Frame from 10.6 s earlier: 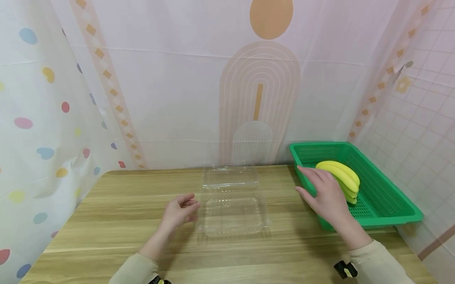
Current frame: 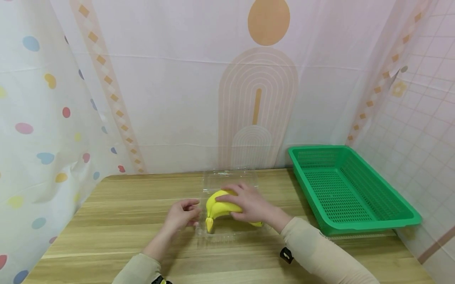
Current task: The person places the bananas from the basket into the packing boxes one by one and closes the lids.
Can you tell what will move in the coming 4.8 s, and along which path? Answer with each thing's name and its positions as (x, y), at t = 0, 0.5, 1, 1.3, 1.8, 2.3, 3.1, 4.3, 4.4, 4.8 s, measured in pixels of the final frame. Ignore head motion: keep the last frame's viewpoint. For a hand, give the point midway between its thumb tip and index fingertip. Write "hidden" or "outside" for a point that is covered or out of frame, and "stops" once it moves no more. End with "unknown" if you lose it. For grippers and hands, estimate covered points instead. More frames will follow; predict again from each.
clear plastic clamshell box: (232, 208) (232, 208) (232, 208) (232, 208) (232, 208) (232, 208) (232, 208) (232, 198) stops
left hand: (190, 206) (190, 206) (190, 205) (190, 206) (188, 201) (186, 188) (186, 182) (189, 174) stops
right hand: (213, 206) (212, 208) (212, 207) (216, 202) (238, 178) (250, 175) (252, 176) (251, 169) stops

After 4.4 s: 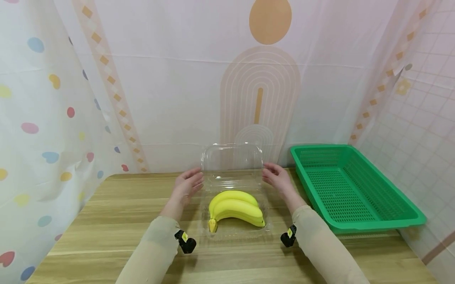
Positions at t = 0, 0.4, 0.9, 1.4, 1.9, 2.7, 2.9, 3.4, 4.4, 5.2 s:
clear plastic clamshell box: (234, 197) (234, 197) (235, 199) (235, 202) (235, 205) (235, 209) stops
left hand: (191, 172) (192, 170) (191, 174) (190, 180) (191, 187) (191, 200) (190, 203) (190, 206) (189, 209) (184, 207)
right hand: (253, 167) (254, 166) (255, 170) (256, 176) (257, 183) (258, 195) (259, 199) (260, 202) (259, 204) (263, 204)

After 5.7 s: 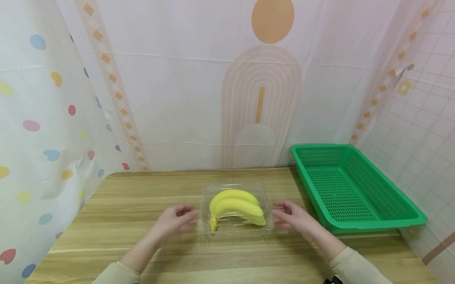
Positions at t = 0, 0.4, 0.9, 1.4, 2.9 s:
left hand: (187, 210) (191, 217) (193, 220) (193, 223) (193, 225)
right hand: (262, 207) (259, 212) (258, 214) (257, 216) (257, 218)

